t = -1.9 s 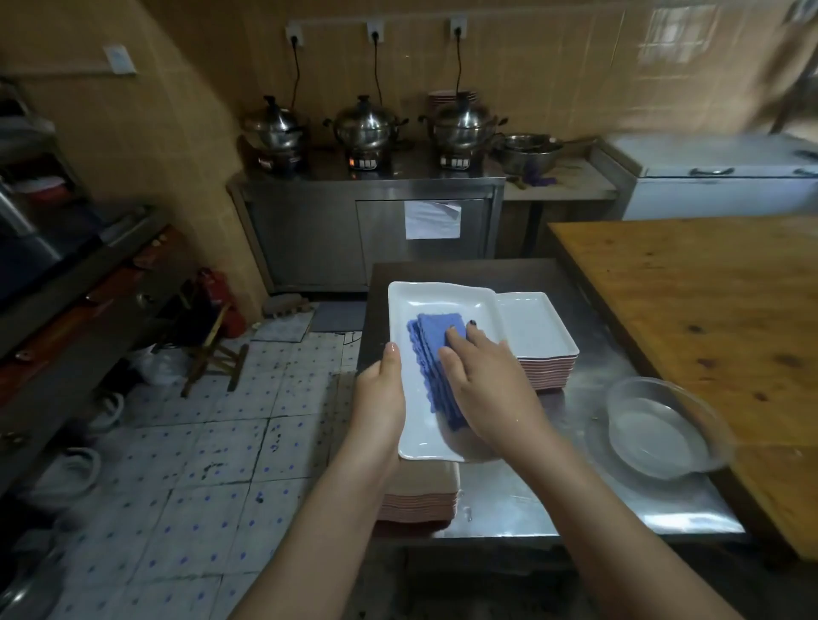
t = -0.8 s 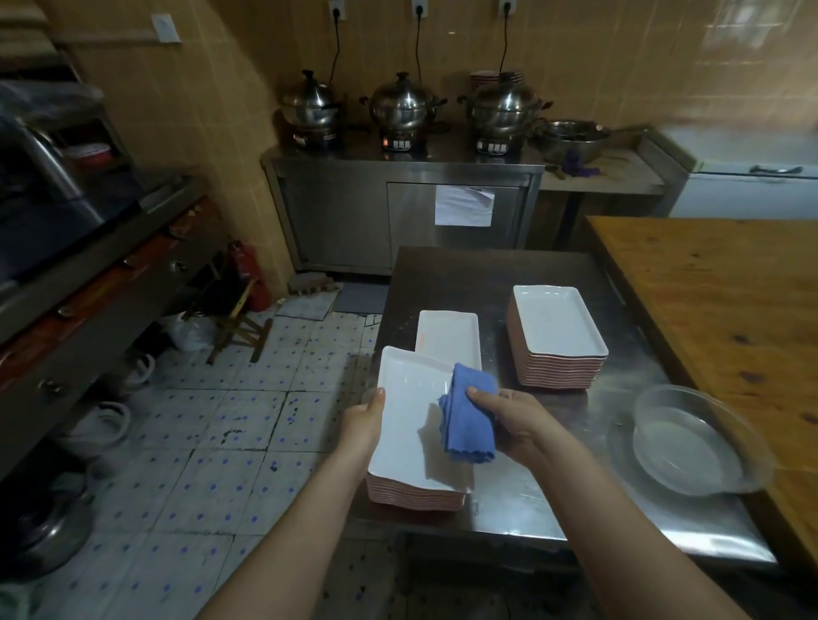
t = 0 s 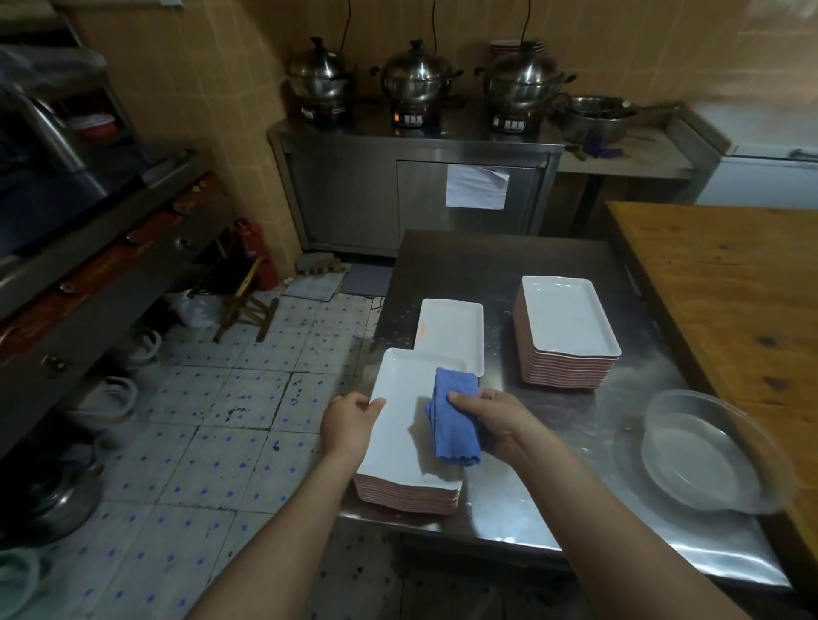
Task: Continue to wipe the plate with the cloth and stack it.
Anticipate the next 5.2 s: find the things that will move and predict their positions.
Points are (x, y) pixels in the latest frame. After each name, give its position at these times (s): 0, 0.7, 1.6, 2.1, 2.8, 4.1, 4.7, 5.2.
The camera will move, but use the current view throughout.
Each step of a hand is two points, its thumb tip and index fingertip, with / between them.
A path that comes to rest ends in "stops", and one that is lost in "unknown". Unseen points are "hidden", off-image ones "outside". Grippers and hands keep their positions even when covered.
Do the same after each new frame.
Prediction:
blue cloth: (454, 415) (466, 344) (504, 338) (591, 337) (815, 426) (442, 350) (405, 329) (451, 280)
white rectangular plate: (413, 418) (416, 453) stops
white rectangular plate: (450, 335) (450, 335) (442, 305) (518, 277) (748, 318) (478, 306) (421, 307) (407, 314)
left hand: (380, 397)/(371, 408) (405, 332)/(401, 337) (415, 303)/(411, 305) (482, 264)/(477, 271) (699, 305)/(688, 310) (425, 285)/(455, 296) (369, 272)/(400, 292) (371, 280)/(393, 309)
right hand: (444, 399)/(450, 404) (461, 330)/(464, 333) (504, 324)/(501, 330) (594, 312)/(587, 323) outside/(798, 408) (436, 321)/(435, 284) (404, 313)/(410, 271) (451, 275)/(465, 238)

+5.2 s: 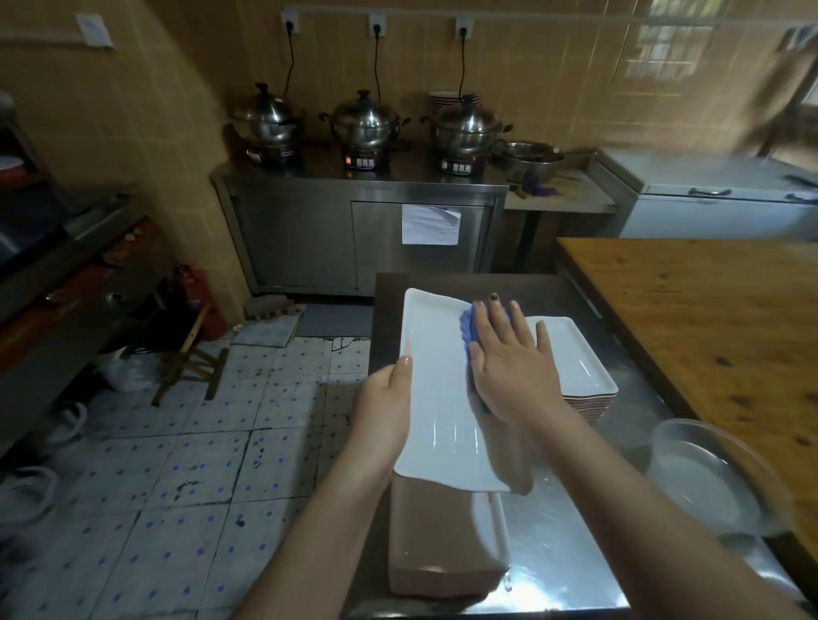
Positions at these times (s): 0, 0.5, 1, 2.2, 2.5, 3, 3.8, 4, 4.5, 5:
blue cloth: (473, 340) (451, 334) (413, 395) (425, 400) (463, 397) (449, 407) (486, 470) (485, 477) (473, 483) (498, 470)
white rectangular plate: (454, 390) (479, 409) (449, 361) (452, 393) (442, 401) (449, 406) (436, 469) (437, 486) (441, 482) (437, 490)
left hand: (403, 354)/(430, 383) (424, 360)/(451, 380) (381, 344)/(409, 363) (390, 365)/(419, 386) (387, 369)/(414, 392) (389, 375)/(417, 398) (388, 438)/(406, 457) (395, 453)/(403, 483) (397, 458)/(391, 487) (405, 435)/(384, 458)
right hand: (474, 336)/(481, 297) (450, 330)/(443, 287) (416, 399)/(410, 345) (423, 419)/(423, 365) (463, 392)/(468, 347) (437, 426)/(445, 376) (488, 436)/(486, 439) (487, 447)/(484, 454) (475, 452)/(474, 459) (497, 440)/(498, 447)

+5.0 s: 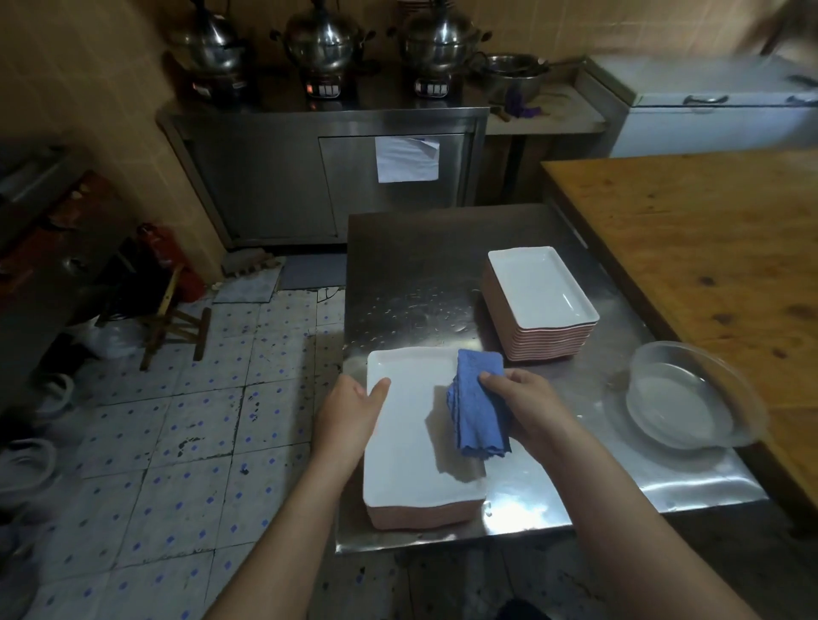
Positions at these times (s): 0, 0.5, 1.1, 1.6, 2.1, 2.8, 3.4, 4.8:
blue cloth: (478, 404) (565, 323) (607, 298) (626, 281) (574, 306) (596, 302) (645, 260) (656, 262)
white rectangular plate: (422, 426) (375, 422) stops
white rectangular plate: (542, 286) (542, 286) (536, 288) (539, 278) (576, 279) (605, 319) (670, 314) (687, 314)
left hand: (383, 376)/(363, 401) (495, 287)/(484, 296) (501, 287)/(494, 292) (496, 271)/(495, 281) (534, 264)/(552, 270) (547, 280)/(577, 300) (618, 277)/(643, 301) (640, 277)/(669, 298)
right hand: (477, 375)/(478, 381) (560, 298)/(562, 304) (601, 280)/(602, 286) (621, 258)/(618, 266) (575, 289)/(580, 260) (605, 287)/(598, 243) (661, 244)/(653, 205) (661, 268)/(651, 228)

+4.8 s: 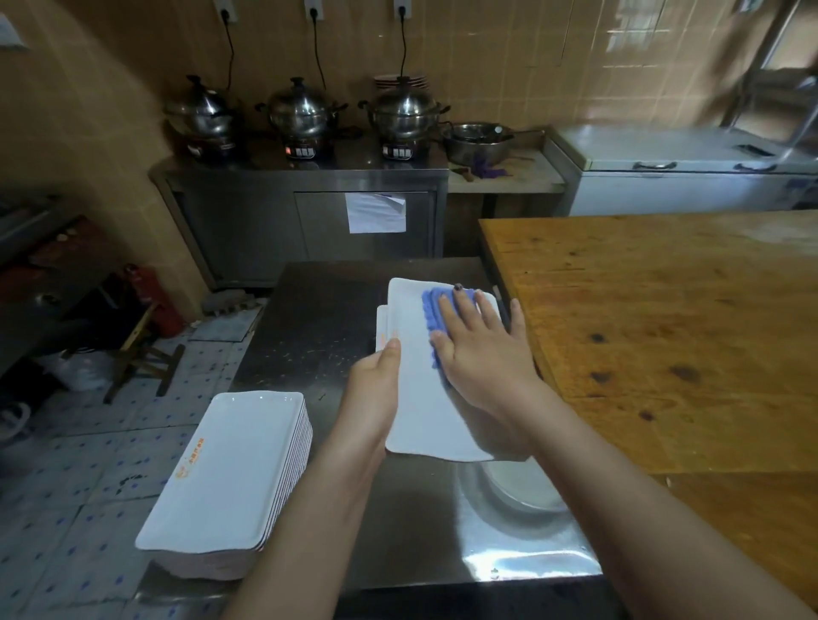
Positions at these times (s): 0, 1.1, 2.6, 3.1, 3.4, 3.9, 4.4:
blue cloth: (441, 320) (416, 358) (429, 462) (441, 434) (431, 388) (427, 361) (437, 359)
white rectangular plate: (447, 371) (418, 364) (404, 492) (415, 501) stops
white rectangular plate: (382, 326) (382, 326) (382, 326) (382, 326) (382, 326) (357, 263) (323, 250)
left hand: (392, 334)/(421, 355) (360, 336)/(391, 352) (362, 466)/(359, 484) (365, 416)/(349, 428) (371, 349)/(356, 362) (383, 342)/(376, 347) (361, 323)/(360, 335)
right hand: (436, 325)/(443, 288) (408, 380)/(410, 351) (419, 438)/(423, 436) (432, 412)/(438, 413) (424, 367)/(431, 370) (421, 344)/(432, 345) (432, 341)/(438, 346)

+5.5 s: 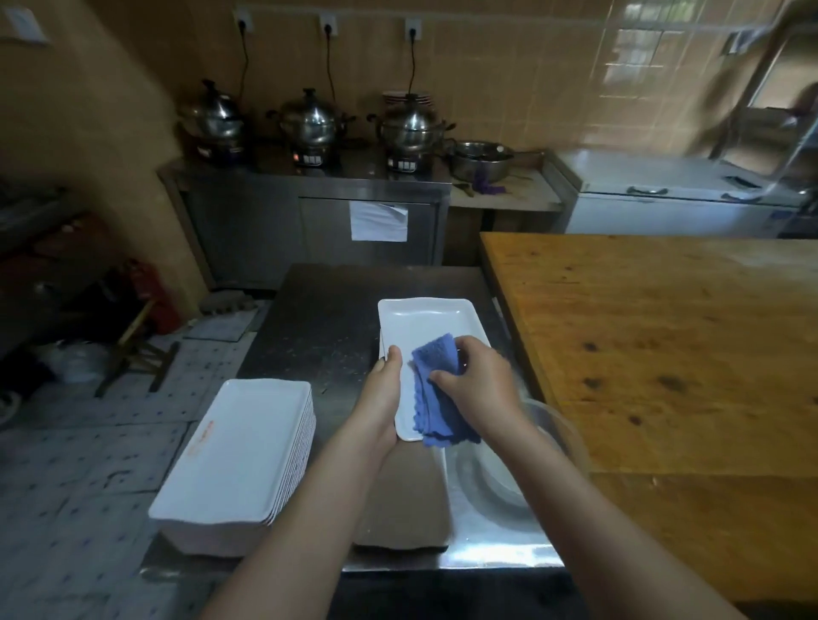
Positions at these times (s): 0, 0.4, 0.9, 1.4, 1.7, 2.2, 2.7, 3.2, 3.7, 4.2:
blue cloth: (437, 391) (436, 428) (410, 381) (335, 329) (373, 355) (392, 325) (389, 336) (329, 373) (371, 381) (380, 356)
white rectangular plate: (432, 362) (458, 392) (389, 387) (357, 387) (337, 366) (354, 364) (358, 365) (361, 360) (366, 366) (399, 376)
left hand: (395, 345)/(419, 355) (402, 367)/(434, 379) (337, 352)/(367, 369) (306, 341)/(333, 360) (295, 329)/(320, 351) (316, 327)/(336, 347) (315, 322)/(334, 343) (308, 328)/(329, 355) (317, 329)/(339, 351) (343, 341)/(367, 359)
right hand: (431, 366)/(440, 353) (432, 408)/(431, 364) (411, 363)/(417, 326) (331, 323)/(327, 286) (373, 344)/(388, 308) (391, 319)/(402, 289) (382, 336)/(398, 305) (322, 370)/(324, 332) (359, 391)/(374, 349) (363, 377)/(369, 336)

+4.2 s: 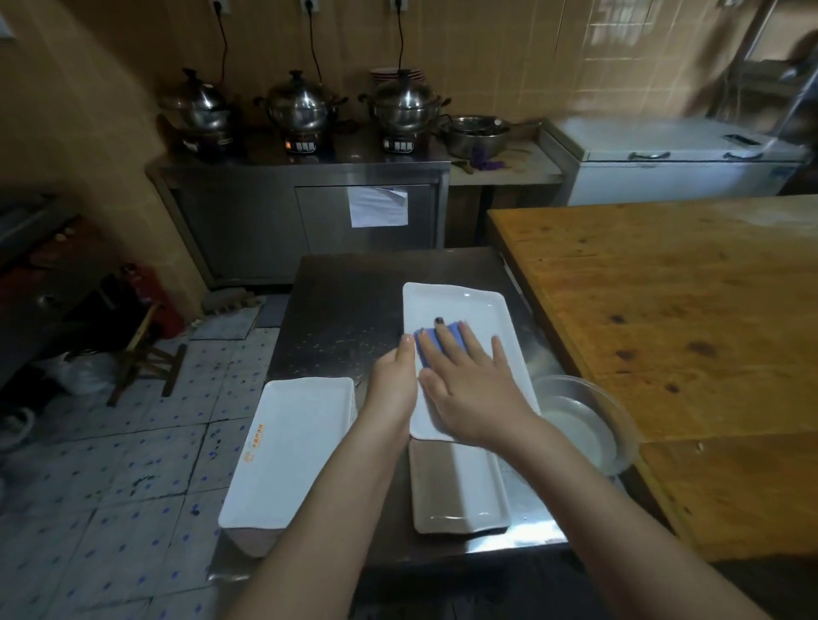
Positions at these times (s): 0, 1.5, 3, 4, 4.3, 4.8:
blue cloth: (437, 343) (491, 437) (488, 451) (474, 351) (484, 338) (450, 319)
white rectangular plate: (464, 362) (459, 403) (444, 476) (452, 484) stops
white rectangular plate: (470, 319) (470, 319) (470, 319) (432, 298) (422, 292) (459, 282)
left hand: (399, 330)/(424, 347) (417, 385)/(447, 400) (415, 441)/(413, 452) (407, 328)/(408, 335) (392, 322)/(393, 329) (422, 304)/(423, 310)
right hand: (424, 366)/(422, 323) (473, 416)/(485, 412) (476, 433)/(476, 433) (467, 336)/(469, 340) (478, 320)/(478, 325) (439, 300)/(444, 295)

